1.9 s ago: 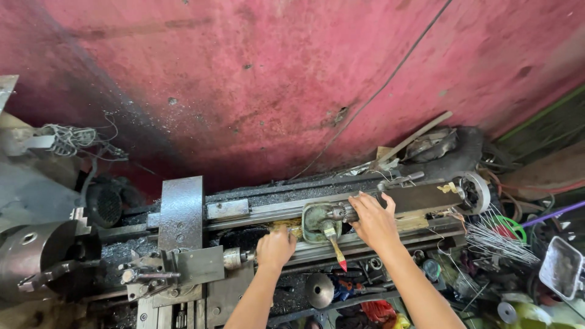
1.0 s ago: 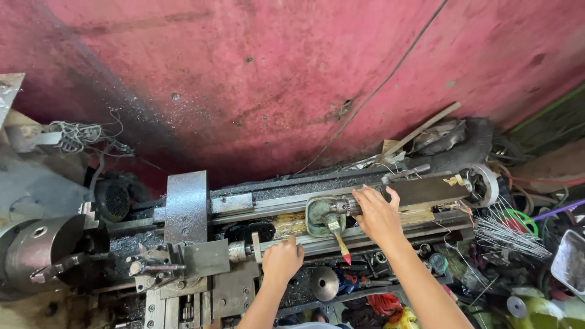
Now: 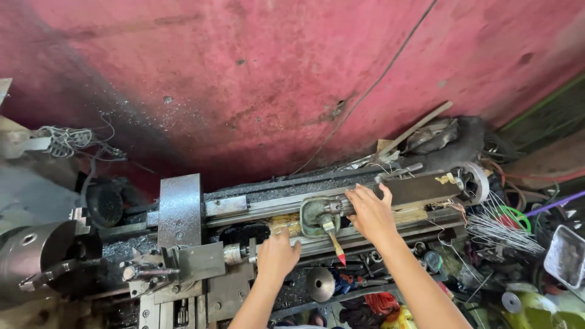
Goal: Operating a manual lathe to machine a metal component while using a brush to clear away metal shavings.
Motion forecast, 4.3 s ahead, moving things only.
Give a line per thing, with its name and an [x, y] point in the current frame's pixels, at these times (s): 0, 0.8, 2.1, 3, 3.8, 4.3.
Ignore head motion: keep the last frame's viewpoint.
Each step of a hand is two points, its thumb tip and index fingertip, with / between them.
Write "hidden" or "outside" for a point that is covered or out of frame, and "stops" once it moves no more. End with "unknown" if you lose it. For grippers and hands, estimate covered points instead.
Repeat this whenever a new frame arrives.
left hand: [299, 245]/[288, 241] [293, 232]/[288, 232] [296, 235]/[288, 230] [291, 223]/[287, 227] [300, 243]/[290, 235] [293, 234]/[288, 231]

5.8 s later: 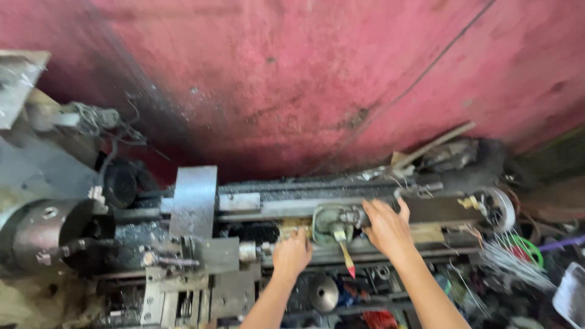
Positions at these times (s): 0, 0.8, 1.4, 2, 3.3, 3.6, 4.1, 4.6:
left hand: [308, 243]/[302, 234] [312, 232]/[305, 221] [309, 245]/[305, 233] [303, 233]/[305, 221] [309, 225]/[301, 210] [315, 238]/[306, 220] [308, 239]/[306, 231] [310, 228]/[306, 217]

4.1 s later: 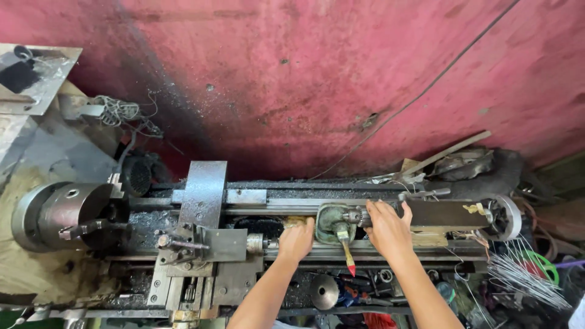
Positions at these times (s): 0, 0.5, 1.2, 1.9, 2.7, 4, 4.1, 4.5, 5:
paintbrush with red-tipped wooden handle: [346, 251] [346, 251] [346, 251] [346, 251] [346, 251] [362, 251] [367, 252] [375, 265] [380, 270]
left hand: [309, 235]/[308, 227] [311, 224]/[308, 213] [315, 234]/[308, 229] [320, 228]/[311, 229] [327, 226]/[313, 225] [324, 218]/[312, 219] [326, 219]/[313, 221] [328, 239]/[316, 238] [326, 233]/[315, 233]
right hand: [369, 231]/[368, 204] [370, 232]/[368, 206] [370, 231]/[368, 202] [369, 233]/[369, 203] [371, 231]/[370, 204] [361, 262]/[368, 254] [364, 261]/[369, 254] [380, 275]/[381, 267] [395, 281]/[390, 277]

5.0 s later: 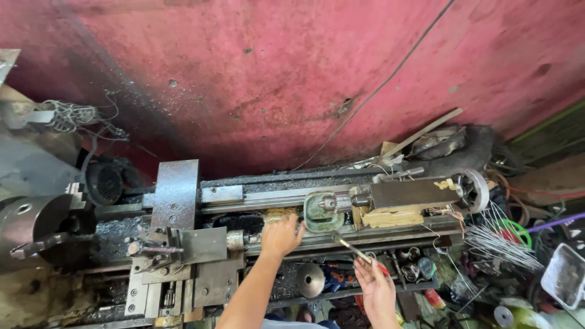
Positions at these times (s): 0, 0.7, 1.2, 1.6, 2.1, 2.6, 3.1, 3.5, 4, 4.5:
paintbrush with red-tipped wooden handle: [359, 254] [354, 261] [348, 261] [352, 260] [363, 279] [363, 277] [355, 266] [334, 256] [268, 207] [206, 205]
left hand: [304, 223]/[294, 224] [305, 217]/[292, 215] [303, 230]/[293, 232] [302, 218]/[291, 221] [303, 218]/[291, 220] [303, 218]/[292, 218] [300, 220]/[289, 214] [214, 254]/[210, 248] [169, 258]/[155, 247] [176, 255]/[160, 247]
right hand: [374, 263]/[370, 260] [371, 270]/[363, 266] [365, 269]/[357, 266] [367, 267]/[362, 264] [376, 288]/[374, 283] [380, 291]/[377, 286] [372, 275]/[368, 271] [348, 264]/[346, 256] [276, 210]/[276, 207] [201, 208]/[203, 206]

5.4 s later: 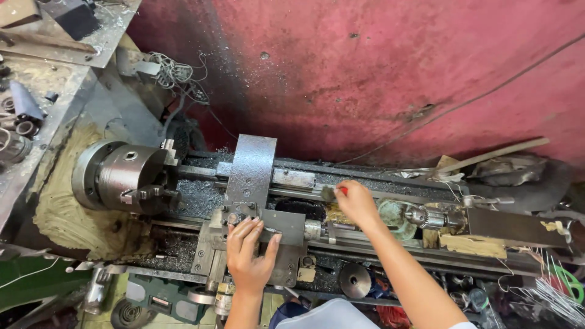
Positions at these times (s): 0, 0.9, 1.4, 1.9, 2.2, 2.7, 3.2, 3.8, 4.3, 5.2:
paintbrush with red-tipped wooden handle: [335, 192] [345, 193] [320, 181] [306, 179] [296, 180] [340, 188] [347, 185] [364, 185] [350, 190] [358, 193]
right hand: [336, 190]/[335, 189] [351, 191]/[348, 189] [325, 180]/[321, 179] [312, 175]/[307, 175] [302, 176]/[300, 176] [347, 184]/[344, 185] [354, 183]/[350, 184] [365, 184]/[363, 185] [358, 187]/[354, 186] [354, 192]/[353, 190]

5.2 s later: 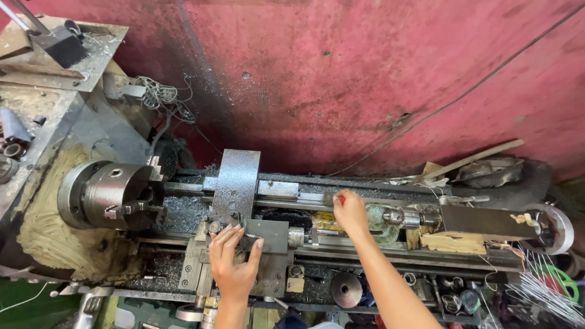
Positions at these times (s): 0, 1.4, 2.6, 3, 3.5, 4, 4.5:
paintbrush with red-tipped wooden handle: [339, 199] hidden hidden [321, 188] [324, 188] [323, 186] [301, 198]
right hand: [335, 198]/[335, 196] [352, 186]/[350, 188] [349, 189]/[353, 191] [324, 180]/[322, 183] [330, 184]/[326, 184] [330, 183]/[325, 183] [304, 193]/[303, 194]

